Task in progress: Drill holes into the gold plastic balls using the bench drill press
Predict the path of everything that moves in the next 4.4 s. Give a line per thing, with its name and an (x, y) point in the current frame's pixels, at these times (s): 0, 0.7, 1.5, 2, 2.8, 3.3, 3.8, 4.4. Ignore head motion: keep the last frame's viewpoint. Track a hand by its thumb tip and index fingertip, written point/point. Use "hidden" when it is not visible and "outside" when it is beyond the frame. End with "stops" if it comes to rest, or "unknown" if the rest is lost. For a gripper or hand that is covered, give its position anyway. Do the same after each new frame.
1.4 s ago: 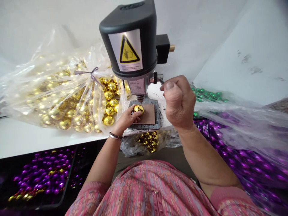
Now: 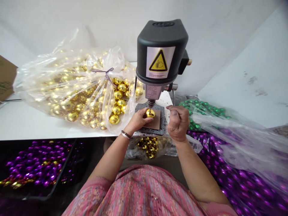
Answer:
gold plastic ball: (150, 114) (150, 135) hidden hidden hidden hidden hidden hidden
gold plastic ball: hidden hidden (125, 114) (141, 113) (150, 113) (150, 113) (148, 114) (148, 133)
drill press lever with red knob: (174, 113) (185, 98) (183, 103) (182, 104) (183, 104) (178, 112) (174, 113) (186, 99)
left hand: (152, 118)/(151, 111) (147, 131)/(148, 118) (130, 118)/(126, 108) (144, 116)/(140, 107) (151, 120)/(151, 107) (151, 120)/(151, 108) (152, 121)/(152, 109) (130, 115)/(132, 110)
right hand: (173, 112)/(168, 110) (190, 86)/(181, 96) (188, 94)/(177, 100) (188, 95)/(176, 100) (184, 97)/(176, 103) (176, 110)/(171, 108) (175, 112)/(170, 108) (194, 88)/(179, 95)

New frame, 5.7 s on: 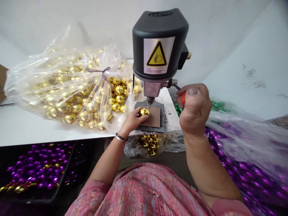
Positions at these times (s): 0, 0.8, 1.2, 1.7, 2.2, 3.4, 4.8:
gold plastic ball: (144, 113) (150, 112) (150, 112) (150, 112) (150, 129) hidden hidden
gold plastic ball: hidden hidden hidden hidden hidden (139, 115) (150, 112)
drill press lever with red knob: (185, 98) (184, 105) (180, 108) (177, 110) (191, 102) (183, 103) (179, 108)
left hand: (147, 116)/(146, 110) (151, 117)/(150, 106) (151, 118)/(149, 107) (152, 118)/(150, 107) (138, 116)/(140, 112) (142, 115)/(141, 108) (152, 117)/(151, 106)
right hand: (192, 88)/(177, 95) (178, 99)/(174, 104) (178, 105)/(171, 106) (176, 109)/(171, 106) (186, 96)/(177, 98) (182, 99)/(175, 101) (179, 104)/(172, 104)

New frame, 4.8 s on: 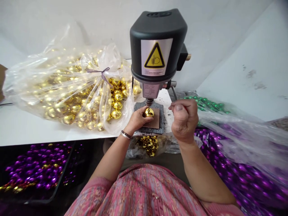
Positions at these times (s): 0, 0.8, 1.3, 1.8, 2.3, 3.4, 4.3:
gold plastic ball: (149, 113) (148, 114) (147, 148) hidden hidden hidden hidden
drill press lever with red knob: (178, 109) (183, 104) (184, 102) (187, 95) (196, 50) (187, 45) (187, 45)
left hand: (152, 118)/(151, 107) (152, 118)/(149, 110) (138, 119)/(138, 114) (141, 132)/(140, 118) (142, 131)/(139, 119) (138, 126)/(135, 118) (132, 119)/(127, 111)
right hand: (178, 106)/(171, 106) (186, 97)/(175, 101) (187, 94)/(177, 99) (193, 79)/(180, 94) (205, 27)/(185, 60) (157, 113)/(157, 109) (158, 117)/(155, 114)

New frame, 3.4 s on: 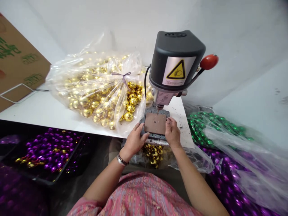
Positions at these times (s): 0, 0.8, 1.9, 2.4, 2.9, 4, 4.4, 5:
gold plastic ball: hidden (138, 122) (156, 119) (157, 119) (155, 119) (154, 119) (154, 119) (152, 149)
drill press lever with red knob: (209, 62) (209, 62) (209, 62) (209, 62) (211, 63) (191, 118) (189, 120) (209, 109)
left hand: (145, 131)/(143, 123) (141, 123)/(138, 114) (157, 123)/(154, 113) (157, 125)/(156, 114) (157, 124)/(156, 114) (158, 126)/(157, 114) (158, 126)/(156, 114) (134, 115)/(137, 110)
right hand: (167, 122)/(166, 117) (167, 126)/(164, 123) (165, 126)/(163, 124) (176, 122)/(171, 120) (245, 13)/(211, 52) (188, 114)/(185, 108) (185, 117)/(181, 111) (204, 101)/(197, 95)

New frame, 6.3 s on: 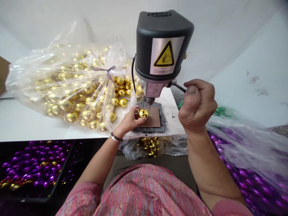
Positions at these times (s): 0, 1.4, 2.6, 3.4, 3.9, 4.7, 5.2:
gold plastic ball: (143, 114) (148, 113) (149, 113) hidden hidden hidden hidden
gold plastic ball: hidden hidden hidden hidden (128, 106) (148, 112) (150, 112)
drill press lever with red knob: (191, 95) (187, 94) (177, 109) (191, 96) (190, 98) (185, 98) (181, 103)
left hand: (145, 117)/(141, 109) (150, 117)/(147, 107) (151, 119)/(149, 108) (123, 106)/(123, 98) (130, 106)/(132, 104) (149, 116)/(148, 109) (150, 118)/(149, 108)
right hand: (191, 90)/(182, 84) (190, 90)/(181, 85) (177, 107)/(172, 102) (192, 87)/(182, 84) (189, 92)/(181, 87) (188, 94)/(178, 89) (181, 101)/(174, 97)

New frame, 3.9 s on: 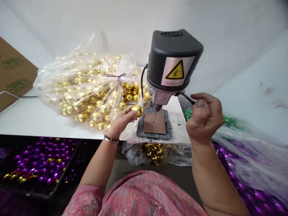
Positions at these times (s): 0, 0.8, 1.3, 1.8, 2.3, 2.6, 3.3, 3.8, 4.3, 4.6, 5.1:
gold plastic ball: (137, 111) (155, 118) (157, 118) (156, 119) (152, 126) (155, 154) hidden hidden hidden hidden hidden
gold plastic ball: hidden hidden hidden hidden hidden hidden (131, 118) (146, 117) (149, 117) (152, 117) (154, 118)
drill press lever with red knob: (198, 107) (196, 108) (190, 112) (185, 117) (197, 107) (196, 107) (194, 109) (199, 104) (200, 62) (199, 62) (205, 92)
left hand: (138, 111)/(140, 109) (155, 122)/(154, 114) (156, 124)/(156, 114) (157, 125)/(155, 114) (155, 134)/(155, 121) (133, 118)/(135, 113) (132, 123)/(131, 111) (150, 120)/(145, 116) (152, 120)/(148, 113) (154, 122)/(152, 112) (156, 124)/(154, 112)
right hand: (198, 102)/(189, 96) (197, 104)/(187, 98) (189, 110)/(182, 105) (183, 116)/(178, 110) (199, 99)/(188, 95) (197, 100)/(189, 95) (197, 105)/(188, 98) (202, 95)/(186, 94) (205, 43)/(192, 63) (203, 45)/(189, 60) (208, 79)/(192, 83)

